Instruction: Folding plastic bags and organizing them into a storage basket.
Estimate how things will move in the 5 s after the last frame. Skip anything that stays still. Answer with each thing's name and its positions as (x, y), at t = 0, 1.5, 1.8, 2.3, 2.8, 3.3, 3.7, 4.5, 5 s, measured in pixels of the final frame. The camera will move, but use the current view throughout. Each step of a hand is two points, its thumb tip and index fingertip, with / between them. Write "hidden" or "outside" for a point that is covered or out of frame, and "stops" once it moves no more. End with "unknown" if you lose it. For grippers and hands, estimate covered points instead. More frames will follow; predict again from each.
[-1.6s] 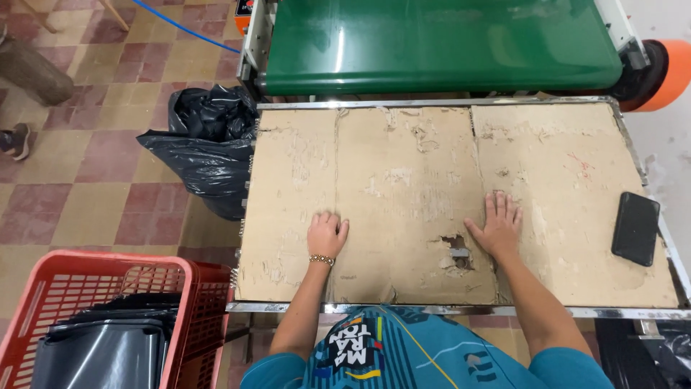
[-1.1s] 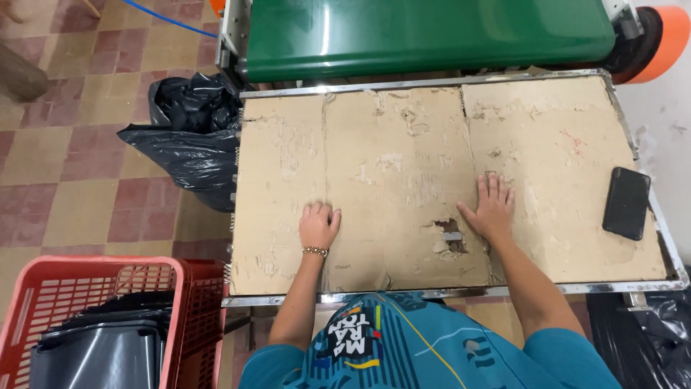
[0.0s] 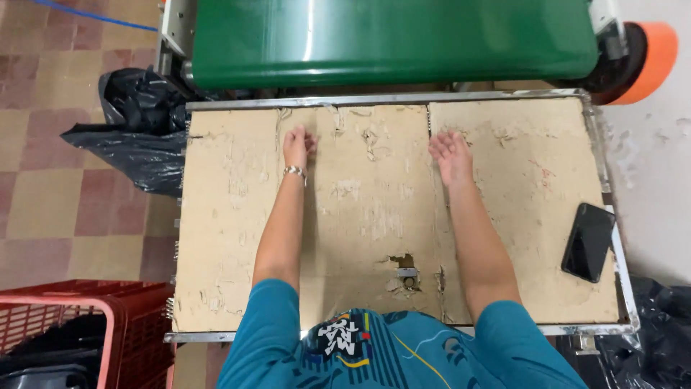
black plastic bag bundle: hidden (276, 143) (276, 215) (280, 221) (281, 225) (273, 223) (236, 369) (282, 171) (279, 162)
black plastic bag bundle: hidden (454, 174) (437, 248) stops
left hand: (302, 126)/(304, 133) (284, 164)/(279, 163) (299, 281)/(301, 282) (313, 252)/(315, 249) (314, 272)/(311, 276) (233, 280)/(232, 265) outside (207, 154)/(194, 144) (198, 140)/(183, 133)
right hand: (457, 132)/(449, 130) (457, 233)/(421, 226) (374, 223)/(360, 219) (368, 237)/(376, 221) (352, 243)/(372, 216) (342, 230)/(340, 219) (424, 377)/(415, 366) (326, 105)/(344, 106) (320, 93)/(334, 72)

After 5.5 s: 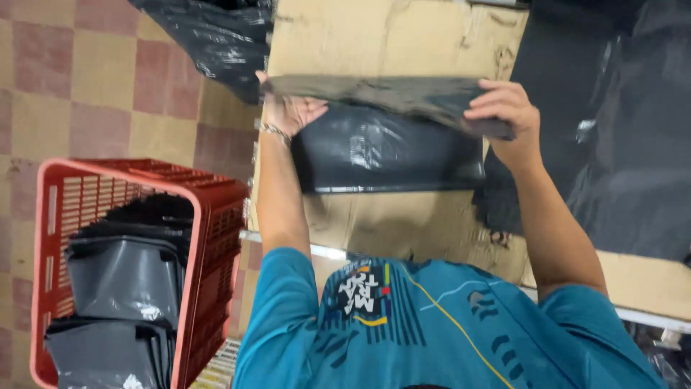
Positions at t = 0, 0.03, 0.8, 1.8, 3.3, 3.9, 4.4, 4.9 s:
black plastic bag bundle: (389, 132) (384, 133) (381, 146) (384, 165) (369, 183) stops
black plastic bag bundle: (610, 130) (610, 130) (610, 130) (610, 130) (639, 202) (645, 190) outside (655, 282)
left hand: (255, 76)/(307, 88) (257, 76)/(305, 87) (353, 131)/(322, 95) (328, 163)/(322, 170) (544, 212)/(545, 177) (518, 212)/(525, 198) (483, 311)/(495, 317) (566, 138)/(568, 140)
right hand: (466, 119)/(468, 116) (465, 131)/(467, 128) (401, 128)/(414, 89) (424, 189)/(420, 185) (676, 198)/outside outside outside outside

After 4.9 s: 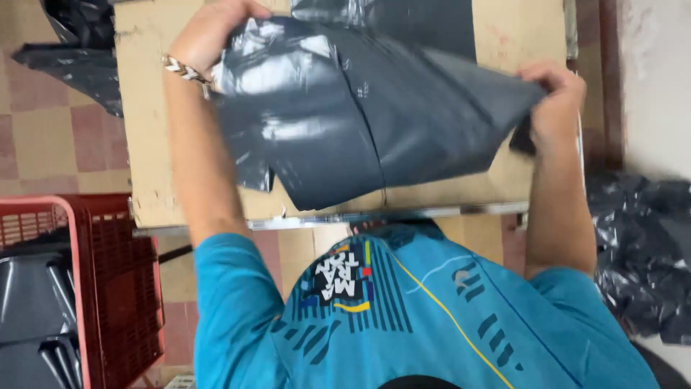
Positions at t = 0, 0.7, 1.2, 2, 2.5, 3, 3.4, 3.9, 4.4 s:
black plastic bag bundle: (373, 113) (385, 52) (387, 59) (387, 56) (387, 51) (395, 119) (395, 117) (428, 139) (448, 130)
left hand: (255, 12)/(266, 16) (325, 145)/(298, 147) (314, 152)/(310, 151) (385, 82)/(385, 60) (359, 62)/(359, 56) (306, 72)/(302, 77) (352, 173)/(335, 142) (407, 142)/(400, 148) (404, 107)/(394, 105)
right hand: (532, 91)/(524, 84) (459, 71)/(480, 59) (474, 125)/(485, 121) outside outside (473, 125)/(465, 126) (458, 176)/(457, 136) (406, 214)/(395, 189) (467, 165)/(451, 169)

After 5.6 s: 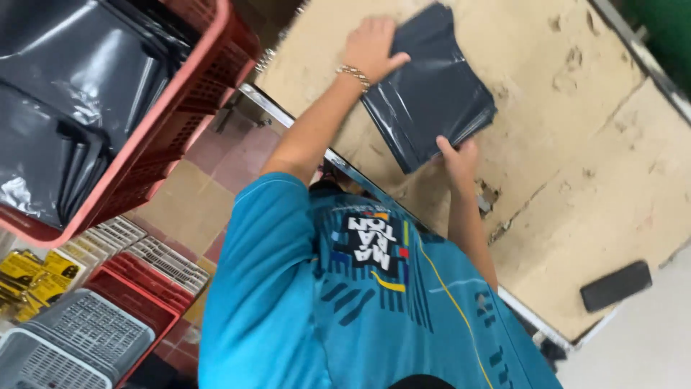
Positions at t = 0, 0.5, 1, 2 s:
black plastic bag bundle: (402, 135) (413, 123) (82, 103) (100, 66)
black plastic bag bundle: (430, 89) (417, 100) (64, 83) (103, 54)
left hand: (409, 55)/(391, 28) (391, 73)/(385, 45) outside outside
right hand: (439, 135)/(448, 131) (447, 105)/(467, 71) (142, 93)/(125, 50) (143, 151)/(120, 135)

